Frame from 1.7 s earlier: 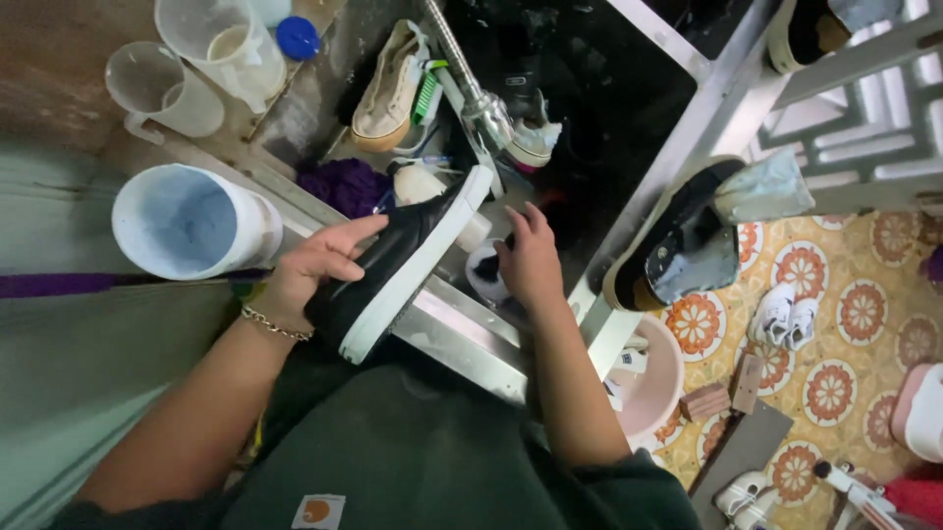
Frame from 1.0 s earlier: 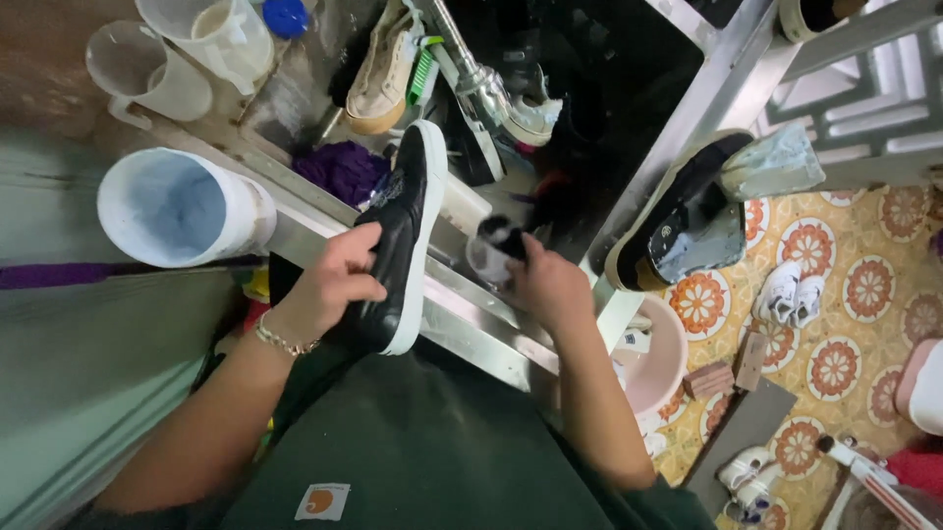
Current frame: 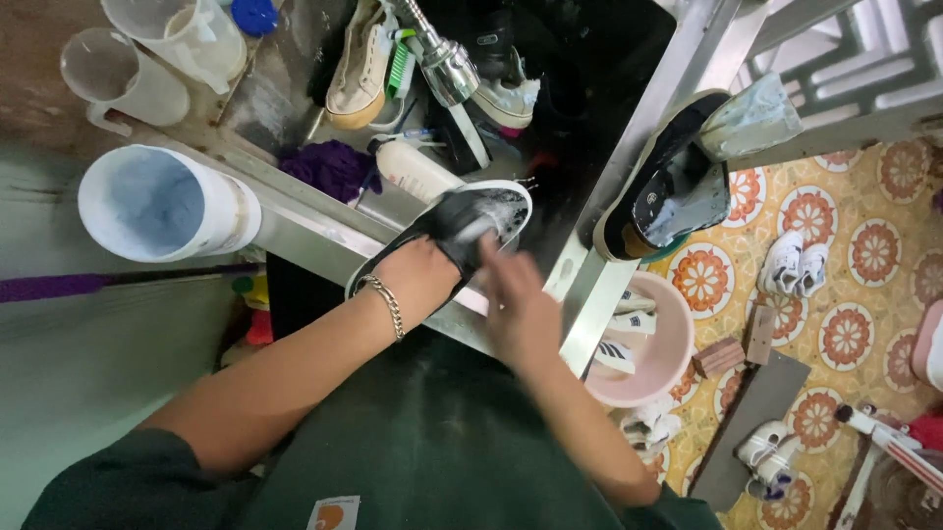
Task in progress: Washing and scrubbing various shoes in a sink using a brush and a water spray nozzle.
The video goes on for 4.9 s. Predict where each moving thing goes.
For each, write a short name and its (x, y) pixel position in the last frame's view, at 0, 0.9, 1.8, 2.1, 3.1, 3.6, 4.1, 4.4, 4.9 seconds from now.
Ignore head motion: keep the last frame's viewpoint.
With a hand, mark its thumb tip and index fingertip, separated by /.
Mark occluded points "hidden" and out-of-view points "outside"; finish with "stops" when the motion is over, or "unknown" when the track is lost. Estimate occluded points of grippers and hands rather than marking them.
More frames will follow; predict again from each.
black slip-on sneaker with white sole: (449, 236) (449, 258) (463, 240) (469, 242) (447, 202) (364, 144) (404, 172) (331, 134) (406, 181)
black scrub brush: (469, 238) (471, 265) (452, 284) (440, 299) (469, 251) (478, 238) (499, 224) (501, 232) (435, 218)
left hand: (444, 266)/(437, 279) (460, 300)/(461, 306) (447, 277)/(436, 284) (453, 251)/(441, 272) (411, 203)/(459, 193) (334, 180)/(331, 170) (400, 246)/(370, 160) (351, 215)/(315, 155) (357, 206)/(357, 204)
right hand: (485, 277)/(478, 241) (496, 299)/(484, 281) (487, 305)/(483, 304) (465, 330)/(462, 325) (513, 265)/(496, 294) (492, 247)/(494, 247) (518, 252)/(517, 222) (529, 269)/(528, 239) (445, 226)/(447, 221)

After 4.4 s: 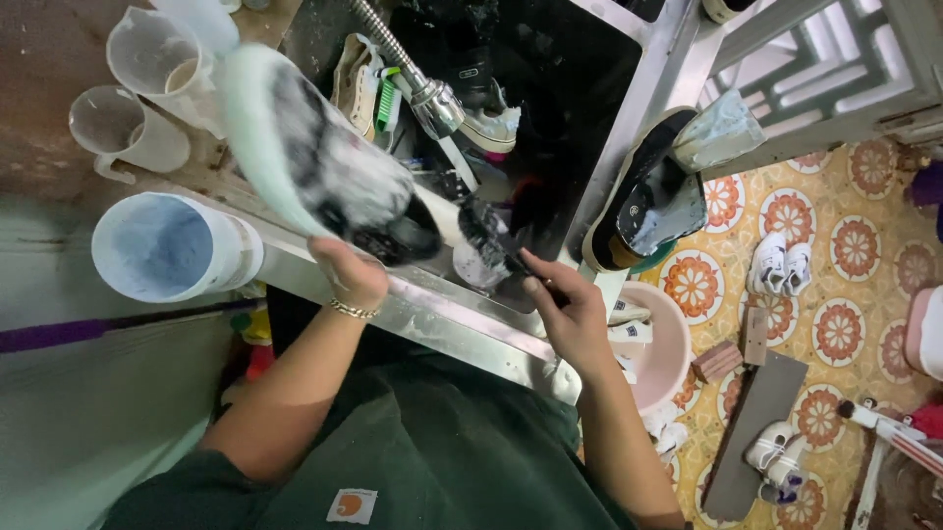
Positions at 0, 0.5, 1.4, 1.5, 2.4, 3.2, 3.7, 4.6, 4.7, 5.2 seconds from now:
black slip-on sneaker with white sole: (332, 162) (403, 203) (377, 184) (397, 195) (418, 225) (398, 196) (415, 204) (406, 183) (396, 176) (398, 167)
black scrub brush: (498, 244) (435, 234) (431, 251) (439, 248) (444, 253) (438, 250) (448, 248) (434, 249) (429, 263) (430, 267)
left hand: (354, 237)/(316, 183) (358, 229)/(356, 228) (316, 215)/(339, 185) (341, 214)/(364, 186) (395, 227)/(395, 203) (352, 207)/(359, 186) (380, 208)/(389, 178) (362, 201)/(374, 170) (361, 195)/(373, 164) (348, 180)/(383, 180)
right hand: (527, 279)/(525, 250) (444, 243)/(446, 238) (451, 307)/(445, 314) (452, 274)/(450, 275) (443, 260)/(436, 257) (451, 292)/(447, 298) (448, 276)/(445, 278) (446, 273)/(443, 287) (445, 299)/(439, 302) (462, 295)/(457, 296)

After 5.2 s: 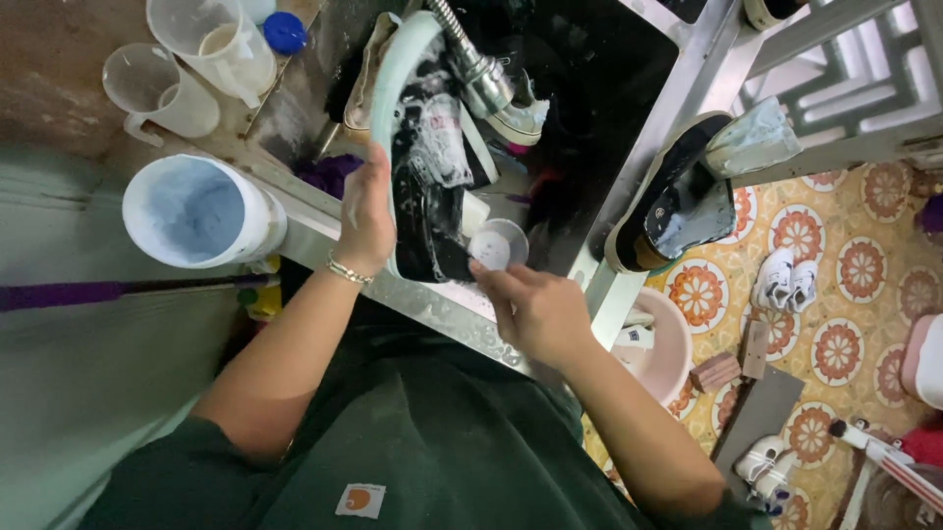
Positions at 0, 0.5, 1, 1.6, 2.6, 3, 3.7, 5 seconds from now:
black slip-on sneaker with white sole: (424, 155) (434, 173) (425, 155) (417, 147) (521, 188) (530, 162) (495, 162) (504, 169)
black scrub brush: (454, 256) (482, 216) (465, 255) (463, 234) (497, 256) (508, 263) stops
left hand: (374, 164)/(407, 167) (379, 175)/(411, 168) (372, 171)/(400, 162) (378, 185)/(397, 170) (421, 66)/(407, 38) outside (462, 148)/(446, 124) (474, 176)/(478, 145)
right hand: (485, 287)/(479, 287) (522, 242)/(508, 235) (500, 276)/(489, 273) (490, 247)/(477, 243) (544, 148)/(525, 166) (511, 175)/(549, 166) (480, 176)/(524, 147) (552, 147)/(531, 150)

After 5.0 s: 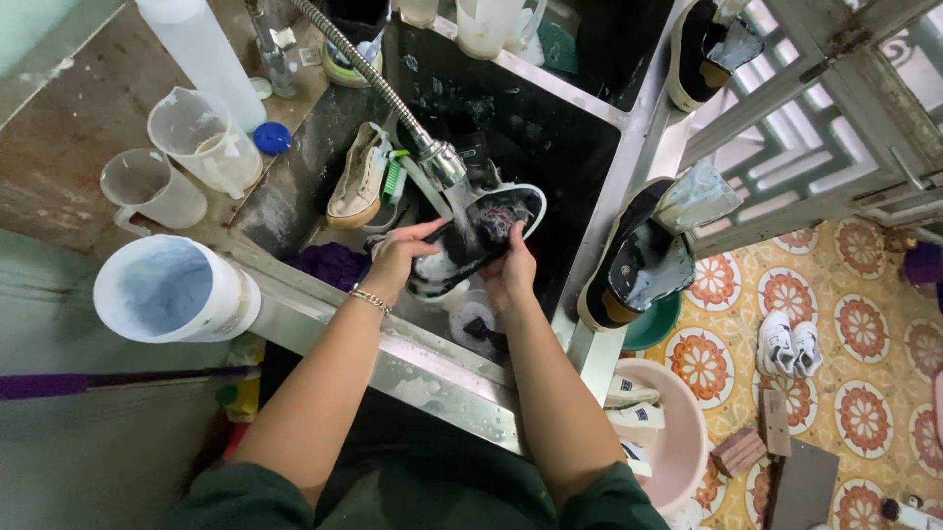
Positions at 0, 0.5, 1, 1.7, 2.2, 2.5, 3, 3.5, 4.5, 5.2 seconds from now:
black slip-on sneaker with white sole: (476, 240) (478, 213) (512, 204) (458, 234) (467, 224) (474, 233) (466, 227) (474, 219) (506, 197) (459, 230)
left hand: (446, 246)/(449, 219) (435, 234)/(446, 227) (457, 220)/(459, 228) (420, 229)/(433, 234) (477, 250)/(467, 235) (463, 235)/(476, 230) (456, 216)/(439, 200) (436, 249)/(449, 193) (488, 248)/(488, 229) (466, 233)/(452, 226)
right hand: (519, 218)/(501, 223) (486, 219)/(528, 187) (474, 226)/(584, 199) (488, 223)/(508, 228) (483, 212)/(494, 218) (494, 224)/(458, 235) (498, 214)/(453, 225) (501, 223)/(462, 224) (507, 253)/(526, 224) (481, 225)/(468, 226)

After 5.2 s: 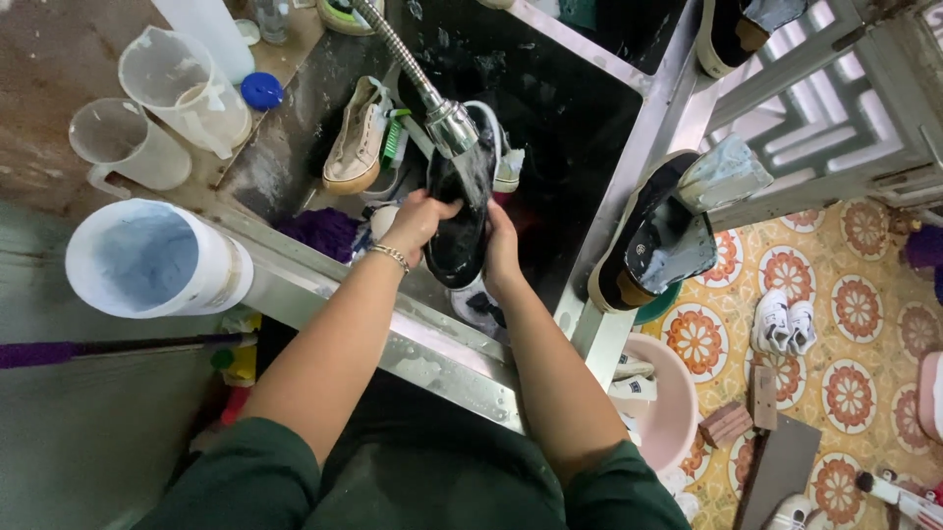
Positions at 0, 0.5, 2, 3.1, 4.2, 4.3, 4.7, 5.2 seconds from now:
black slip-on sneaker with white sole: (461, 199) (466, 217) (476, 215) (486, 194) (515, 165) (511, 168) (503, 175) (536, 175)
left hand: (469, 202)/(454, 194) (441, 227)/(439, 233) (464, 213)/(444, 194) (466, 216)/(451, 177) (485, 220)/(489, 204) (460, 232)/(471, 210) (453, 223)/(464, 201) (479, 222)/(478, 216)
right hand: (486, 195)/(471, 195) (483, 222)/(484, 228) (477, 226)/(482, 225) (482, 222)/(487, 208) (507, 227)/(517, 185) (498, 229)/(507, 192) (496, 226)/(497, 198) (517, 215)/(542, 188)

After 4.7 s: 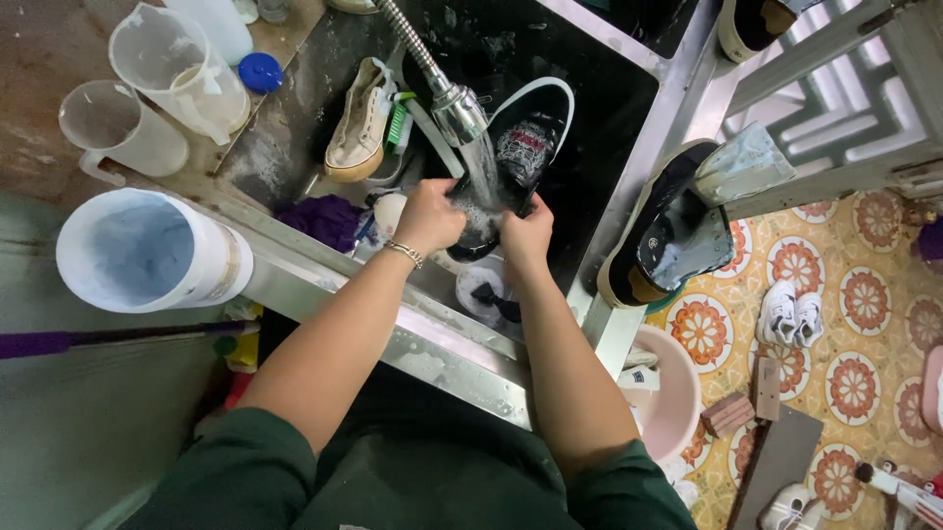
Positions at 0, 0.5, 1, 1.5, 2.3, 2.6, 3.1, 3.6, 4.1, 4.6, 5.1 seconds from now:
black slip-on sneaker with white sole: (508, 166) (542, 166) (479, 217) (501, 240) (505, 240) (505, 237) (509, 243) (487, 236) (581, 253) (785, 400) (639, 342)
left hand: (456, 215)/(467, 192) (482, 215)/(482, 208) (432, 165)/(429, 154) (443, 192)/(442, 154) (453, 174)/(458, 155) (457, 172)/(461, 157) (454, 178)/(457, 155) (455, 185)/(466, 181) (452, 190)/(467, 191) (473, 210)/(474, 212) (458, 223)/(442, 227)
right hand: (500, 220)/(501, 190) (523, 208)/(549, 181) (458, 272)/(483, 238) (619, 283)/(503, 252) (562, 266)/(511, 271) (562, 263)/(512, 270) (565, 273)/(517, 262) (477, 329)/(519, 264) (520, 349)/(605, 321) (786, 409)/(783, 410) (655, 337)/(649, 349)

